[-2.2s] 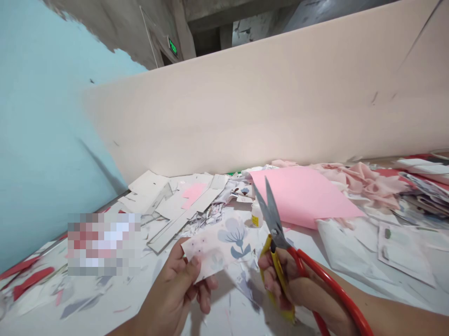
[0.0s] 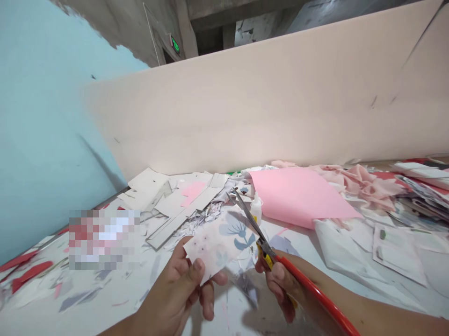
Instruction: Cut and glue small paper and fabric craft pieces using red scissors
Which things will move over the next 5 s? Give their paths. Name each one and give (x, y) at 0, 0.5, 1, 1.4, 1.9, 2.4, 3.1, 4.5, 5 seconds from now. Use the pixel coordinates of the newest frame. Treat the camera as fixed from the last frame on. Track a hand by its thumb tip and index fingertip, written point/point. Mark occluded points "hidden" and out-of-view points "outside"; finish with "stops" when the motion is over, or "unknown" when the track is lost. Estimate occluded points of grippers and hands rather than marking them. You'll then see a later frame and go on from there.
red and yellow scissors: hidden hidden (277, 262) (277, 263) (277, 265) (278, 261) (274, 304) hidden outside
floral patterned craft piece: (220, 245) (220, 244) (220, 244) (220, 245) (220, 246) (221, 246) (213, 261) outside (271, 305)
left hand: (206, 255)/(205, 246) (205, 254)/(205, 242) (209, 254)/(206, 242) (208, 255)/(207, 241) (210, 254)/(207, 241) (208, 253)/(203, 239) (218, 264)/(212, 254) outside/(264, 313) (246, 298)/(237, 289)

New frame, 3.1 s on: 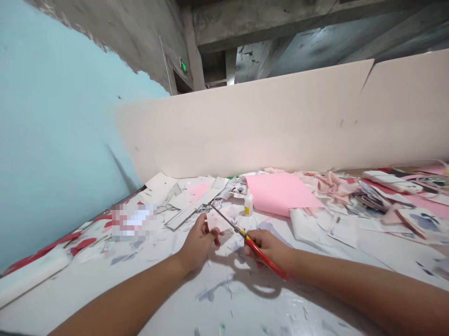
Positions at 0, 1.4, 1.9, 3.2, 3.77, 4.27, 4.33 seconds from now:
red and yellow scissors: (251, 244) hidden (262, 251) stops
floral patterned craft piece: (217, 225) (260, 272) (249, 243) (237, 231) (229, 231) stops
white fabric sheet: (316, 229) (316, 229) (316, 229) (304, 208) (289, 237) (281, 229) (280, 227)
left hand: (220, 225)/(216, 223) (243, 248)/(244, 240) (236, 240)/(231, 239) (221, 229)/(217, 215) (233, 246)/(240, 236) (283, 262)/(276, 228) (296, 260)/(273, 212)
right hand: (239, 252)/(250, 254) (256, 252)/(258, 231) (262, 245)/(265, 243) (299, 200)/(297, 199) (299, 202)/(289, 195) (293, 221)/(282, 221) (290, 218)/(279, 216)

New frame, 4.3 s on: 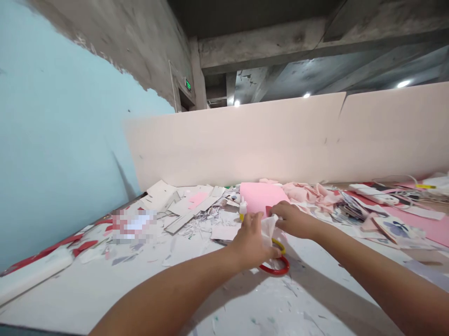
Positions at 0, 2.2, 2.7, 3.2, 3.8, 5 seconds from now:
white fabric sheet: (271, 231) (263, 222) (254, 207) (242, 189) (239, 178) (264, 203)
small glue bottle with yellow label: (243, 211) (205, 215) stops
left hand: (281, 255)/(264, 215) (207, 211)/(205, 208) (209, 206)/(206, 195) (223, 189)/(220, 183) (238, 196)/(228, 178) (220, 186)/(220, 195)
right hand: (278, 221)/(269, 219) (259, 184)/(258, 182) unknown

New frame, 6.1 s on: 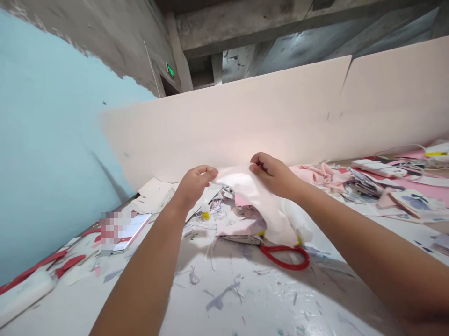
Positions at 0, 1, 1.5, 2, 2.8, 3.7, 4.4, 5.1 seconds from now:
red and yellow scissors: (271, 249) (271, 249) (271, 249) (271, 249) (271, 249) (271, 249) (283, 246) (342, 261)
white fabric sheet: (263, 201) (263, 197) (260, 197) (292, 188) (305, 190) (283, 194) (290, 201) (295, 206)
left hand: (219, 170)/(215, 178) (218, 167)/(207, 169) (202, 161)/(202, 159) (214, 171)/(208, 153) (238, 180)/(240, 183) (242, 203)/(237, 194) (239, 207)/(235, 197) (241, 203)/(237, 195)
right hand: (252, 167)/(253, 171) (269, 181)/(267, 180) (297, 186)/(288, 182) unknown

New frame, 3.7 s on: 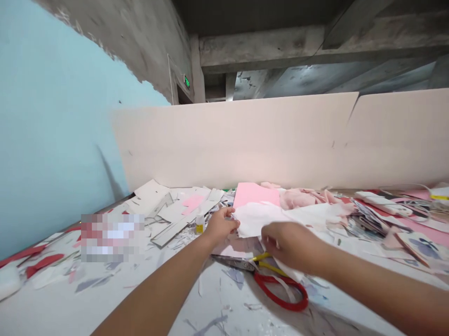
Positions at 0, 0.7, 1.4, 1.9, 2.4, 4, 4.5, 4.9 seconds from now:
red and yellow scissors: (265, 275) (281, 280) (351, 314) (370, 334) (325, 248) hidden (317, 191) (304, 192)
white fabric sheet: (284, 218) (290, 227) (295, 234) (292, 235) (279, 235) (293, 222) (283, 235) (283, 238)
left hand: (240, 222)/(236, 211) (236, 224)/(233, 213) (239, 222)/(236, 212) (235, 218)/(228, 209) (231, 219)/(221, 203) (266, 245)/(261, 230) (248, 234)/(246, 222) (247, 234)/(242, 218)
right hand: (270, 237)/(269, 242) (287, 276)/(293, 281) outside/(356, 315) outside/(379, 329) (312, 253)/(333, 257) unknown

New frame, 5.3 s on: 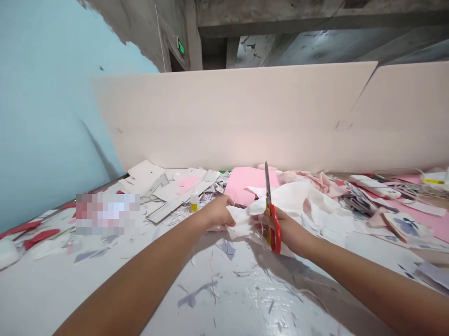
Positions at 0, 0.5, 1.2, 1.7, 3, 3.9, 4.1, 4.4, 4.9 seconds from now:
red and yellow scissors: (271, 215) (276, 216) (307, 253) (273, 215) (285, 230) (277, 265) (277, 228) (258, 213) (255, 214)
white fabric sheet: (286, 205) (289, 205) (286, 212) (286, 208) (286, 207) (278, 208) (278, 206) (277, 203) (275, 199)
left hand: (233, 225)/(233, 205) (242, 217)/(234, 206) (231, 229)/(232, 227) (238, 225)/(233, 217) (235, 231)/(230, 209) (230, 223)/(225, 204) (230, 224)/(226, 206) (230, 228)/(227, 207) (233, 230)/(230, 210)
right hand: (255, 216)/(260, 219) (263, 219)/(267, 220) (290, 253)/(307, 269) (265, 223)/(271, 218) (274, 237)/(279, 240) (263, 241)/(265, 282) (262, 218)/(265, 230) (251, 225)/(262, 213) (259, 233)/(259, 214)

